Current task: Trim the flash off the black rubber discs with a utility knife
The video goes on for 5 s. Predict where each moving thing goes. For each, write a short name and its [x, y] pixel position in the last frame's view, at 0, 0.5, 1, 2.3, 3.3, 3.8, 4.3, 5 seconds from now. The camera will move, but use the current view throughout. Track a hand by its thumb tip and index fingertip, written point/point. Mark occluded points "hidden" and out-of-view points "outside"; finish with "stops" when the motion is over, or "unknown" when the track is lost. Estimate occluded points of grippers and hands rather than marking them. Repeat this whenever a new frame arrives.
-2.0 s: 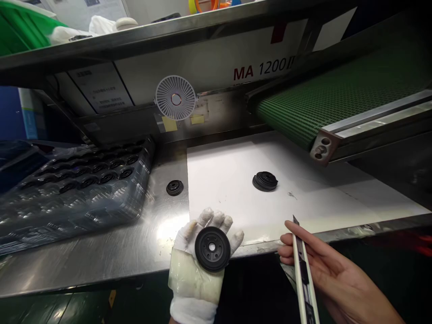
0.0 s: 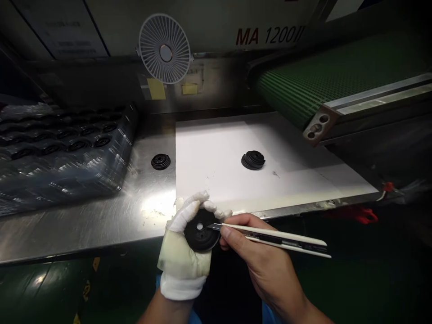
black rubber disc: [202, 229] [203, 230] [203, 230] [205, 230] [209, 220] [219, 232] [224, 237] [227, 240]
white utility knife: [271, 238] [271, 240] [268, 239] [265, 233] [261, 237] [278, 235] [286, 238] [289, 241]
left hand: [197, 202]/[201, 195] [200, 202]/[205, 197] [201, 204]/[206, 199] [202, 203]/[207, 199] [196, 197]/[204, 188] [226, 229]/[225, 219] [226, 234]/[228, 218] [227, 238]/[231, 220]
right hand: [225, 226]/[225, 226] [225, 224]/[225, 225] [222, 225]/[224, 227] [224, 224]/[225, 226] [234, 230]/[232, 227] [250, 228]/[246, 225] [251, 233]/[250, 229] [248, 242]/[248, 239]

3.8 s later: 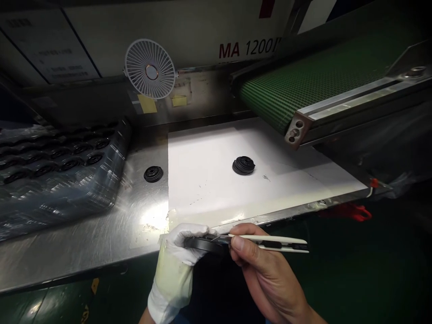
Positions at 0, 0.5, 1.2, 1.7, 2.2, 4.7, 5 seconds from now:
black rubber disc: [205, 244] [212, 248] [213, 252] [225, 255] [273, 252] [141, 187] [141, 187]
black rubber disc: [244, 163] [244, 163] [244, 163] [244, 163] [244, 163] hidden [185, 204]
white utility knife: [262, 243] [270, 245] [273, 249] [286, 248] [327, 233] hidden hidden
thin dark metal blade: hidden hidden hidden hidden hidden [233, 195] [208, 202]
left hand: [213, 240]/[212, 230] [214, 245]/[216, 228] [216, 249]/[219, 230] [237, 253]/[238, 230] [299, 262]/[291, 228] unknown
right hand: [235, 238]/[233, 234] [236, 243]/[237, 238] [234, 253]/[235, 249] [254, 256]/[252, 252] [310, 245]/[300, 242] [233, 199]/[223, 194] [213, 203]/[209, 209]

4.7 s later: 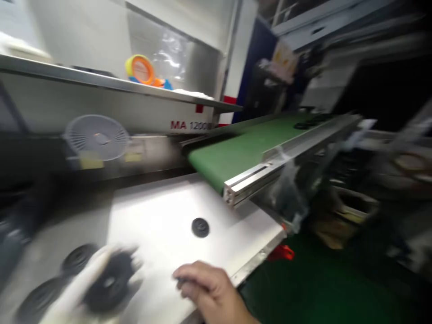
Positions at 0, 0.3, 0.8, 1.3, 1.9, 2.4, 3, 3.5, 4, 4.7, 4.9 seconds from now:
black rubber disc: hidden [116, 315] [127, 317] [127, 311] [129, 307] [129, 314] [128, 316] [120, 319] [115, 323] stops
thin dark metal blade: [180, 281] [150, 302] [150, 310] [143, 317] [148, 309] [148, 317] [148, 312] [142, 316] outside outside outside
right hand: [178, 290]/[170, 281] [156, 303]/[152, 313] [158, 308]/outside [150, 315]/outside [154, 311]/outside [158, 317]/outside [155, 317]/outside [150, 317]/outside outside outside outside

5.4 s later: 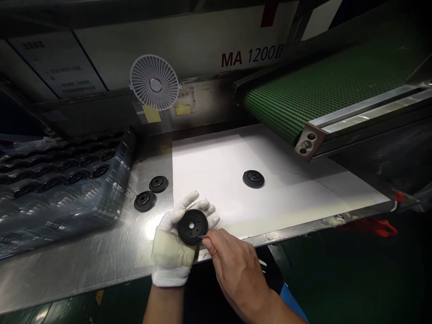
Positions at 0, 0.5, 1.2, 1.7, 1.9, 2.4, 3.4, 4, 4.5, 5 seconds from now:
black rubber disc: [192, 227] [191, 226] [193, 225] [196, 221] [201, 221] [202, 233] hidden [145, 194] stops
black rubber disc: [253, 179] [253, 179] [253, 179] [253, 179] [253, 179] [253, 179] [253, 179] [215, 195] [185, 207] [194, 220]
thin dark metal blade: [203, 237] [201, 238] [203, 237] [226, 239] [231, 241] [330, 211] [276, 198] [250, 205] [224, 213] [208, 220]
left hand: [186, 208]/[194, 194] [183, 202]/[183, 198] [183, 202]/[183, 198] [184, 202]/[183, 196] [189, 202]/[189, 196] [185, 213]/[188, 199] [154, 196]/[154, 188] unknown
right hand: [210, 238]/[207, 248] [208, 240]/[206, 248] [209, 238]/[208, 248] [218, 239]/[214, 243] [216, 239]/[215, 245] [309, 210]/[314, 190] [285, 204]/[267, 193] unknown

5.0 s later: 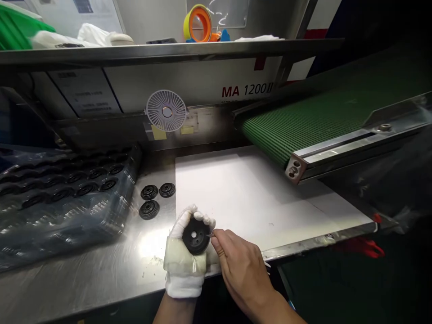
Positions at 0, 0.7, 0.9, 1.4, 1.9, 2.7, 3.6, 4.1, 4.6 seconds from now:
thin dark metal blade: [211, 236] [211, 235] [209, 239] [212, 238] [213, 238] [210, 244] [212, 245] [209, 247] [213, 244]
left hand: [190, 211]/[191, 210] [192, 212]/[192, 205] [192, 209]/[190, 205] [194, 210]/[196, 204] [195, 215]/[199, 203] [195, 209]/[195, 205] [191, 214]/[189, 208] [192, 213]/[189, 209] [197, 216]/[199, 203]
right hand: [216, 238]/[215, 249] [217, 238]/[214, 246] [215, 243]/[213, 253] [219, 240]/[216, 248] [219, 241]/[217, 252] [218, 246]/[216, 257] [219, 247]/[217, 258] [217, 249]/[213, 257] [219, 246]/[216, 254]

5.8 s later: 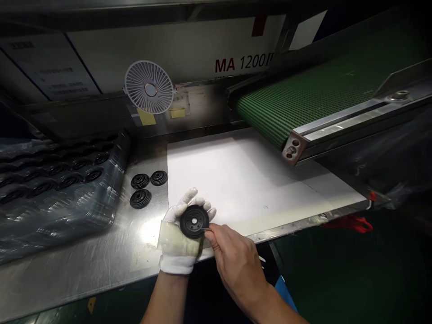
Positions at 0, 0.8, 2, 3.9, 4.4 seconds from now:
black rubber disc: [194, 221] [186, 220] [205, 239] hidden [181, 208]
thin dark metal blade: [205, 229] [239, 225] [217, 233] hidden hidden
left hand: [189, 203]/[193, 192] [182, 201]/[179, 195] [203, 231]/[200, 221] unknown
right hand: [211, 232]/[207, 236] [223, 229]/[234, 232] [238, 241]/[223, 233] unknown

